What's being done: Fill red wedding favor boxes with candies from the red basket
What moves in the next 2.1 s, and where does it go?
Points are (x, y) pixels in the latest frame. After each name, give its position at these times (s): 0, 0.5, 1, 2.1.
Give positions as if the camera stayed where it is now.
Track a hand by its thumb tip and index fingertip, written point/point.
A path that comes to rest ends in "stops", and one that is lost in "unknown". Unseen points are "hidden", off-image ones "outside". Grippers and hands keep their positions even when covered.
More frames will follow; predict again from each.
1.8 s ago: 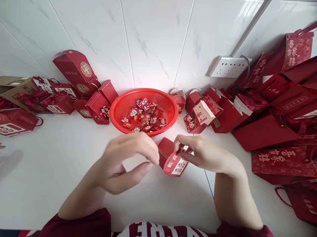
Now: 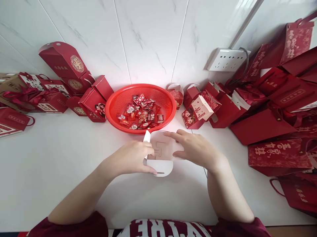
left hand: (159, 173)/(153, 164) (138, 180)/(156, 166) (138, 108)/(136, 105) (136, 107)/(134, 107)
right hand: (177, 151)/(165, 134) (177, 166)/(156, 136) (180, 165)/(159, 135) (176, 163)/(158, 134)

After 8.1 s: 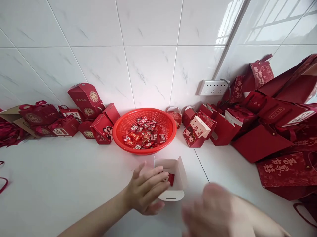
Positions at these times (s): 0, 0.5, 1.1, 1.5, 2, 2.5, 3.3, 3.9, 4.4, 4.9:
red favor box with white interior and rounded flaps: (169, 179) (171, 185) (171, 176) (170, 177) (170, 174) (169, 170) (171, 167) stops
red candy packet with white emblem: hidden hidden hidden hidden hidden (147, 135) (174, 147) (163, 144) (164, 149) (168, 167)
left hand: (161, 201)/(166, 184) (167, 197)/(169, 200) (164, 185)/(166, 185) (165, 184)/(166, 186) (165, 183)/(166, 184) (161, 184)/(166, 181) (163, 149)/(165, 150) (162, 146)/(162, 154) (158, 143)/(157, 149) (161, 157)/(160, 163)
right hand: (182, 203)/(177, 197) (154, 149)/(147, 144) (154, 146)/(150, 146) (146, 148)/(141, 149) (147, 147)/(143, 142) (155, 139)/(147, 131) (182, 150)/(179, 149) (175, 139)/(171, 139) (172, 154)/(163, 141) (178, 150)/(171, 148)

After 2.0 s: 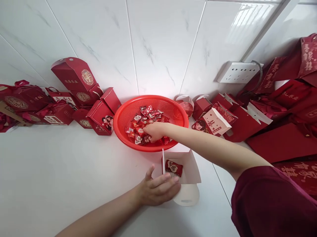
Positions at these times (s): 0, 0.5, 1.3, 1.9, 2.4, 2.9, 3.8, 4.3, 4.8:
red favor box with white interior and rounded flaps: (179, 173) (179, 171) (190, 176) (190, 176) (190, 176) (190, 176) (179, 178) (177, 185) (169, 175)
red candy packet with white emblem: hidden (159, 133) (205, 160) (184, 150) (185, 156) (186, 175) (168, 171) (165, 169) (163, 168)
left hand: (175, 185)/(177, 188) (171, 188)/(178, 186) (188, 160)/(191, 161) (183, 153)/(182, 162) (177, 147)/(173, 154) (177, 163)/(175, 168) (175, 209)/(162, 212) (171, 215)/(162, 201) (162, 200)/(152, 187)
right hand: (151, 141)/(147, 135) (167, 137)/(158, 128) (215, 163)/(212, 161) (202, 144)/(194, 142) (195, 163)/(184, 145) (198, 154)/(188, 149) (176, 194)/(179, 201) (180, 188)/(186, 198) (169, 120)/(163, 112)

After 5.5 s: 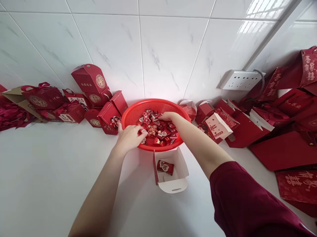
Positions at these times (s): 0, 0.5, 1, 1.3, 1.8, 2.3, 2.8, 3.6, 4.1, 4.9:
small red wrapped candy: hidden hidden hidden (153, 122) (159, 134) (175, 168) stops
orange-red wrapped candy: hidden hidden hidden hidden hidden hidden hidden (161, 123) (186, 129) (188, 182)
left hand: (147, 131)/(145, 132) (147, 132)/(144, 133) (147, 132)/(144, 133) (147, 131)/(144, 133) (148, 131)/(144, 133) (151, 131)/(150, 131) (160, 160)/(165, 162) (158, 162)/(165, 157) (156, 157)/(167, 156) (163, 170)/(171, 169)
right hand: (158, 119)/(160, 118) (155, 117)/(156, 117) (151, 123)/(151, 120) (154, 128)/(154, 126) (164, 137)/(165, 138) (187, 152)/(181, 151) (194, 142)/(189, 143) (160, 123)/(161, 120) (183, 134)/(179, 128) (196, 182)/(188, 176)

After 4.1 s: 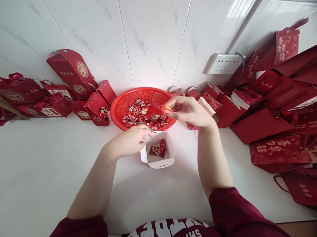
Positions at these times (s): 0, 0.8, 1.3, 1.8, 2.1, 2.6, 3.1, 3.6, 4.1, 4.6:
red favor box with white interior and rounded flaps: (158, 150) (162, 152) (162, 151) (165, 152) (170, 152) (173, 158) (168, 150) (169, 153) (170, 156) (175, 156)
orange-red wrapped candy: (167, 109) (171, 155) (171, 155) (171, 155) (171, 155) (171, 155) hidden hidden hidden hidden
left hand: (144, 140)/(155, 138) (150, 149)/(158, 149) (156, 151)/(161, 144) (163, 143)/(164, 137) (166, 157)/(169, 157) (165, 167)/(160, 153) (156, 151)/(163, 134) (164, 159)/(165, 149) (163, 152)/(167, 148) (181, 169)/(169, 139)
right hand: (166, 115)/(163, 110) (180, 156)/(173, 152) (171, 146)/(164, 130) (177, 149)/(174, 143) (184, 149)/(187, 152) (196, 188)/(177, 161) (177, 157)/(184, 135) (182, 155)/(179, 135) (177, 153)/(172, 144) (174, 151)/(170, 140)

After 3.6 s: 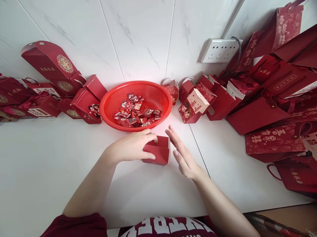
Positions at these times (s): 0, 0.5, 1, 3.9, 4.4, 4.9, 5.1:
red favor box with white interior and rounded flaps: (157, 151) (157, 154) (163, 153) outside (51, 70) stops
left hand: (154, 156)/(156, 146) (153, 149)/(157, 144) (171, 165)/(160, 135) (75, 110)/(66, 104) (73, 112)/(58, 109) unknown
right hand: (172, 151)/(168, 131) (167, 150)/(163, 140) (165, 147)/(162, 136) (158, 152)/(154, 148) (158, 151)/(154, 147) (202, 101)/(202, 97) (240, 95)/(243, 91)

